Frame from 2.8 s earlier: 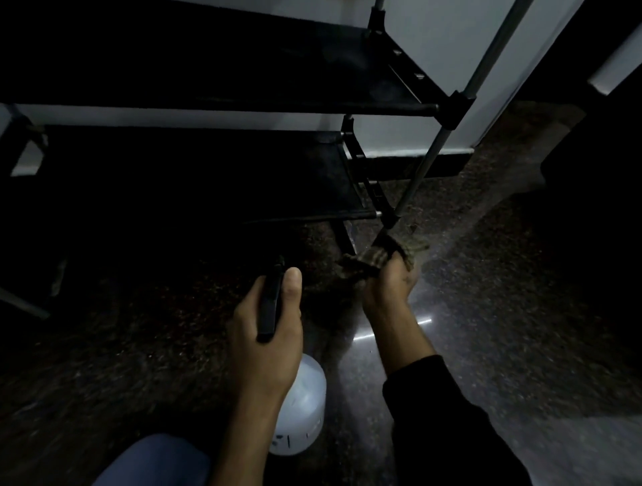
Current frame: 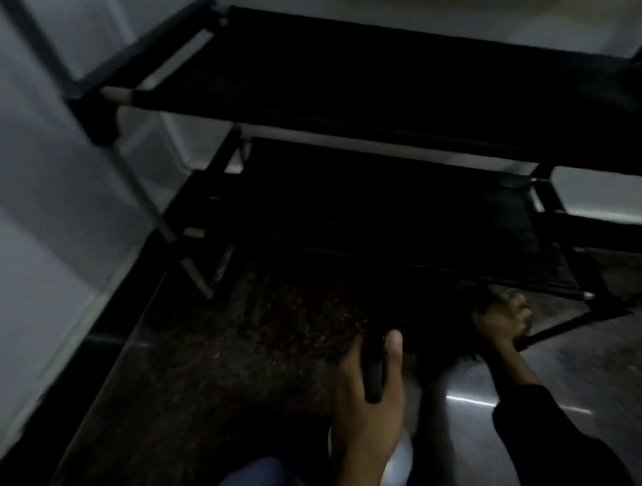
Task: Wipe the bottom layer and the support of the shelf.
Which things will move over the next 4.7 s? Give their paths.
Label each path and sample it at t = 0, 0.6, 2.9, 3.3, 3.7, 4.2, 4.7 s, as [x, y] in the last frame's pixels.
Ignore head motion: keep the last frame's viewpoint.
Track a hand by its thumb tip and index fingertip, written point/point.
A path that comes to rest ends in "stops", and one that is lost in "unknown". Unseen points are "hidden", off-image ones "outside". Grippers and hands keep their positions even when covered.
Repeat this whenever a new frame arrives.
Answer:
white spray bottle with black trigger: [375, 431] [199, 407] [192, 369] [195, 349] [197, 347] [185, 360] outside
green checked cloth: [497, 299] [231, 290] hidden hidden hidden [266, 322] [180, 449]
left hand: [399, 332]/[404, 338] [140, 308]/[183, 323] [181, 292]/[200, 304] [177, 272]/[197, 291] [176, 272]/[194, 291] [149, 287]/[162, 286] outside
right hand: [473, 306]/[501, 311] [244, 265]/[228, 265] unknown

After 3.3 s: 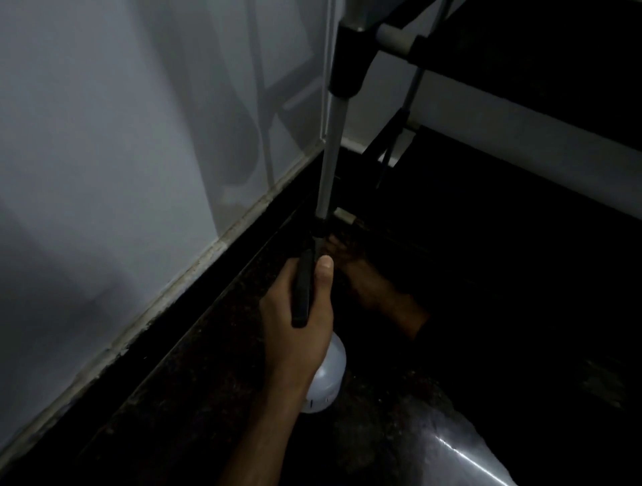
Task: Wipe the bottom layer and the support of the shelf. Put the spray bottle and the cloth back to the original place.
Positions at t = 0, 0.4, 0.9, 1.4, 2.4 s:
white spray bottle with black trigger: [317, 351] [326, 354] [321, 371] outside outside
green checked cloth: hidden hidden [377, 341] [283, 462] outside
left hand: [326, 260]/[330, 285] [328, 262]/[335, 287] [316, 276]/[317, 275] outside outside

